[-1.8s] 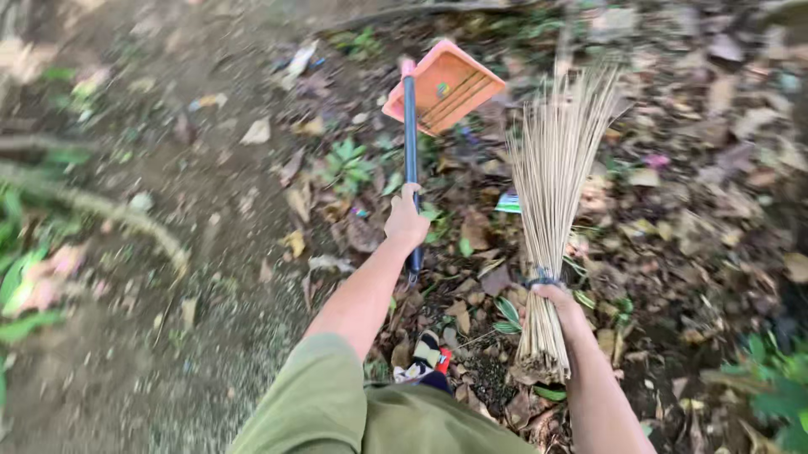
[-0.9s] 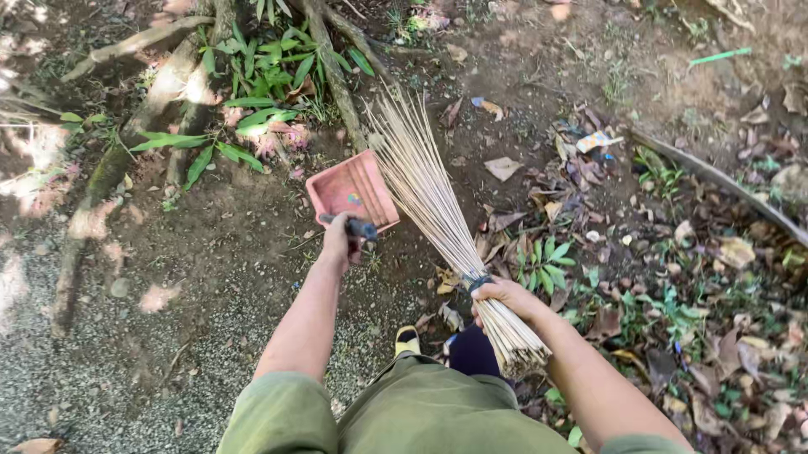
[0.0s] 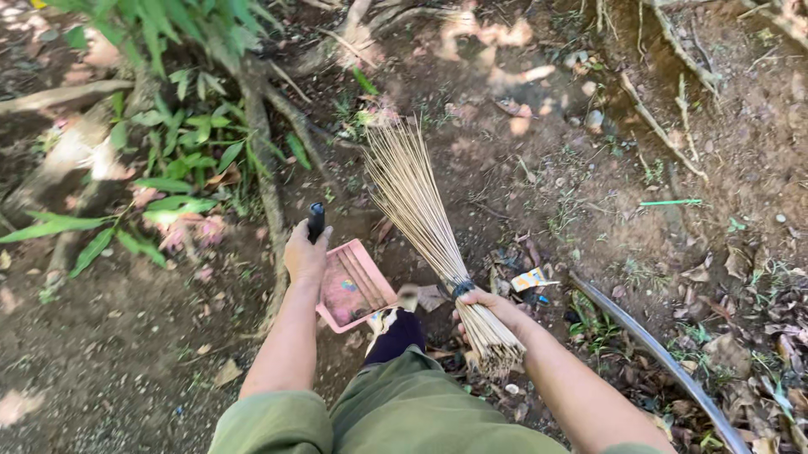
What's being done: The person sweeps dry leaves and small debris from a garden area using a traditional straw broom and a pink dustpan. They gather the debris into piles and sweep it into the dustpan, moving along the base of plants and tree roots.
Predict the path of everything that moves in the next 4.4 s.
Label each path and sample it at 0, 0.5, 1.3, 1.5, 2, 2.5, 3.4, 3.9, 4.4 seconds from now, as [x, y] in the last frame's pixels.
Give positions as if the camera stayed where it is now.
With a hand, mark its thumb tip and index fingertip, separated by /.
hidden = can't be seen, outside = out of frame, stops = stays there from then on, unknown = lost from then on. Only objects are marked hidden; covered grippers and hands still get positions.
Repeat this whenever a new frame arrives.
straw broom: [438, 247] [522, 175] [511, 123] [555, 97] [541, 80] [589, 58] [556, 29] [537, 28] [547, 44]
pink dustpan with dark handle: [352, 285] [436, 156] [443, 131] [444, 126] [457, 98] [464, 72] [467, 42] [466, 55] [461, 66]
left hand: [329, 229]/[313, 223] [404, 139]/[391, 140] [433, 142]/[426, 138] [437, 139]/[431, 136] [448, 114]/[441, 110] [450, 83]/[442, 77] [457, 57]/[448, 48] [460, 68]/[451, 65] [456, 79]/[449, 76]
right hand: [464, 298]/[458, 305] [547, 216]/[543, 218] [552, 147]/[532, 147] [611, 127]/[593, 130] [577, 94]/[561, 99] [575, 75]/[572, 80] [607, 48]/[590, 46] [553, 47]/[547, 47] [566, 60]/[560, 69]

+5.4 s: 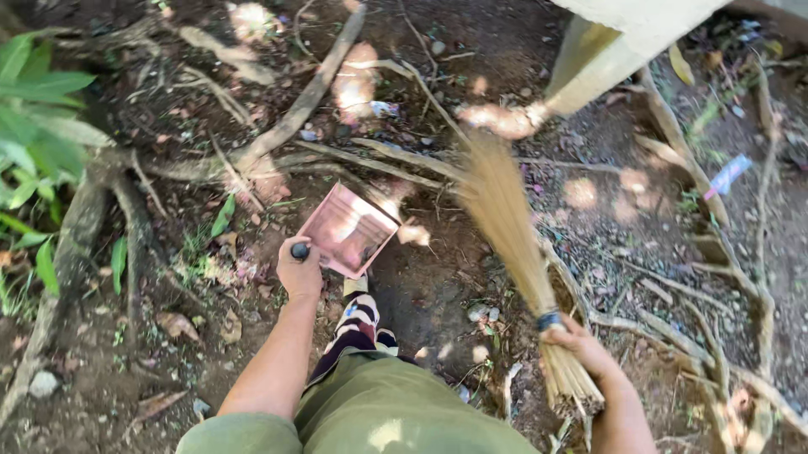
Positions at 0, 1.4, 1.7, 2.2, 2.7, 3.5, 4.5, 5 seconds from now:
straw broom: [528, 271] [519, 228] [536, 211] [528, 193] [484, 195] [443, 172] [407, 173] [369, 192]
pink dustpan with dark handle: [347, 231] [390, 137] [388, 143] [385, 152] [380, 160] [315, 215] [305, 210] [289, 219]
small crumpled white wrapper: [384, 110] [384, 110] [384, 110] [384, 110] [384, 110] [384, 110] [302, 165] [238, 192]
left hand: [313, 251]/[307, 243] [379, 129]/[373, 123] [388, 141]/[379, 134] [373, 150]/[365, 145] [340, 161]/[334, 158] [293, 222]/[286, 217] [283, 215]/[275, 214] [278, 234]/[271, 232]
right hand: [545, 335]/[543, 318] [533, 303]/[535, 282] [508, 248]/[524, 240] [540, 258]/[551, 233] [502, 256]/[503, 232] [442, 215]/[450, 198] [465, 203]/[451, 182] [411, 226]/[402, 198]

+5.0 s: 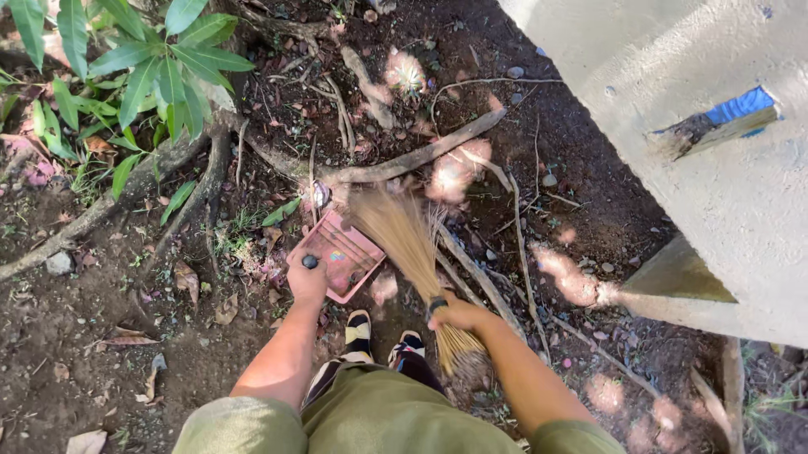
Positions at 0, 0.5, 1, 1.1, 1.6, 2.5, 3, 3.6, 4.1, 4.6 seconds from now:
straw broom: [419, 271] [479, 304] [487, 237] [474, 242] [456, 242] [355, 337] [376, 367] [373, 343] [381, 314] [356, 254]
pink dustpan with dark handle: [338, 255] [335, 276] [345, 280] [343, 283] [319, 319] [279, 384] [258, 422] [253, 409] [257, 370] [264, 346]
small crumpled white wrapper: [321, 194] [321, 194] [321, 194] [321, 194] [321, 194] [321, 194] [321, 194] [321, 194] [321, 194] [297, 213]
left hand: [321, 262]/[317, 257] [315, 290]/[309, 285] [323, 298]/[319, 294] [322, 307]/[316, 303] [306, 339]/[301, 339] [267, 412]/[260, 410] [254, 440]/[247, 441] [244, 423]/[237, 427] [247, 387]/[240, 388] [256, 365]/[250, 368]
right hand: [437, 328]/[445, 291] [467, 334]/[468, 329] [483, 286]/[500, 258] [456, 284]/[468, 264] [473, 291]/[471, 270] [394, 374]/[389, 353] [378, 417]/[380, 408] [374, 384]/[377, 386] [385, 364]/[382, 352] [393, 311]/[392, 292]

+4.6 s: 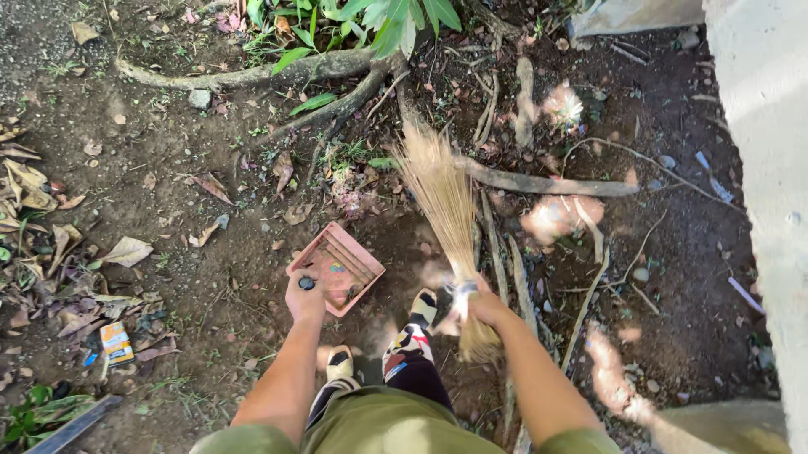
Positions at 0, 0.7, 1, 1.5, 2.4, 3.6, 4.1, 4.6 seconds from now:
straw broom: [453, 240] [448, 255] [473, 250] [498, 225] [519, 220] [633, 217] [656, 282] [598, 195]
pink dustpan with dark handle: [336, 269] [348, 263] [352, 262] [391, 225] [415, 197] [557, 124] [558, 120] [554, 125]
small crumpled white wrapper: [407, 172] [372, 180] [353, 184] [360, 187] stops
left hand: [320, 280]/[315, 279] [332, 283]/[327, 279] [339, 277]/[335, 274] [374, 241]/[372, 236] [389, 193]/[387, 187] [564, 115]/[562, 108] [568, 115]/[565, 106] [545, 132]/[542, 120]
right hand: [458, 308]/[462, 292] [454, 303]/[460, 276] [497, 325]/[500, 292] [527, 305]/[533, 266] [504, 254]/[513, 250] [602, 280]/[633, 269] [668, 261]/[673, 277] [597, 248]/[610, 222]

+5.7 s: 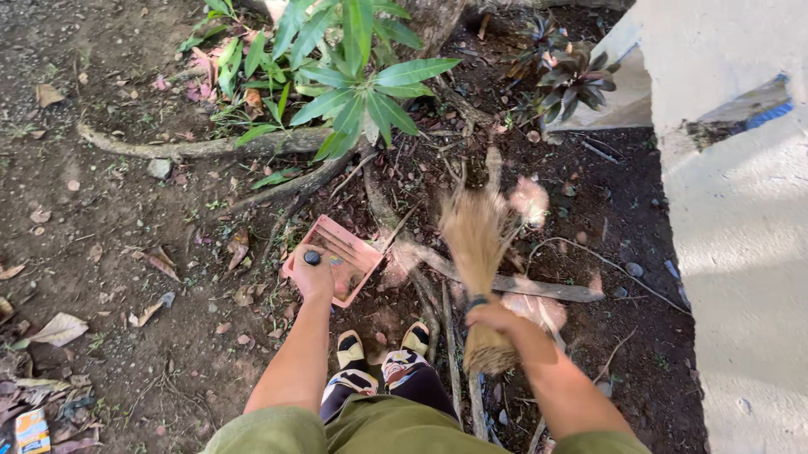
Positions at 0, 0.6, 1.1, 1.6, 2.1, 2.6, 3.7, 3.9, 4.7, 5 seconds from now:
straw broom: [478, 275] [454, 251] [481, 237] [488, 203] [500, 173] [500, 195] [528, 198] [512, 159] [387, 265] [358, 304]
pink dustpan with dark handle: [335, 260] [325, 261] [325, 255] [337, 245] [342, 240] [342, 247] [335, 254] [327, 258] [286, 327] [264, 366]
left hand: [325, 254]/[319, 254] [319, 258]/[311, 259] [319, 255]/[314, 251] [318, 254]/[314, 250] [321, 255]/[317, 249] [329, 254]/[324, 249] [325, 259]/[321, 257] [312, 276]/[308, 271] [268, 354]/[262, 354] [244, 397]/[237, 396]
right hand: [470, 325]/[482, 300] [449, 297]/[455, 282] [519, 293]/[510, 268] [493, 246]/[499, 222] [504, 218]/[502, 202] [537, 233]/[522, 203] [569, 229]/[560, 212] [514, 194]/[517, 180] [402, 309]/[399, 273] [414, 346]/[402, 311]

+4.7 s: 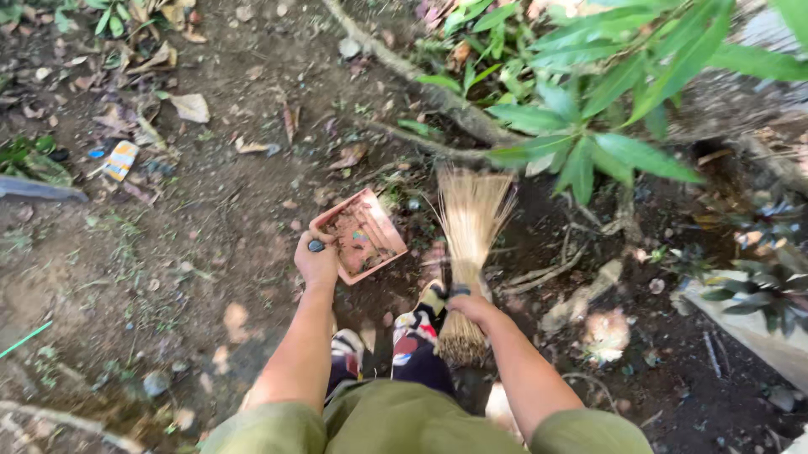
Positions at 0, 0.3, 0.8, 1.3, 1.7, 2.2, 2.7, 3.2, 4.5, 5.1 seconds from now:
straw broom: [467, 261] [421, 269] [371, 271] [367, 293] [419, 286] [436, 271] [462, 249] [446, 245] [321, 273] [264, 335]
pink dustpan with dark handle: [359, 236] [321, 249] [290, 270] [300, 272] [298, 262] [306, 252] [317, 247] [306, 247] [223, 291] [183, 316]
small crumpled white wrapper: hidden [358, 228] [346, 218] [337, 211] [266, 188] stops
left hand: [330, 243]/[327, 240] [288, 257]/[286, 252] [266, 280]/[263, 272] [274, 282]/[271, 278] [272, 280]/[269, 273] [281, 270]/[278, 264] [292, 263]/[289, 257] [282, 265]/[279, 261] [197, 311]/[191, 308] [179, 328]/[170, 330]
right hand: [449, 304]/[468, 275] [436, 341]/[446, 306] [388, 324]/[392, 302] [362, 320]/[352, 335] [405, 331]/[412, 316] [445, 325]/[451, 307] [476, 297]/[478, 278] [469, 300]/[473, 267] [326, 306]/[332, 296] [260, 353]/[256, 366]

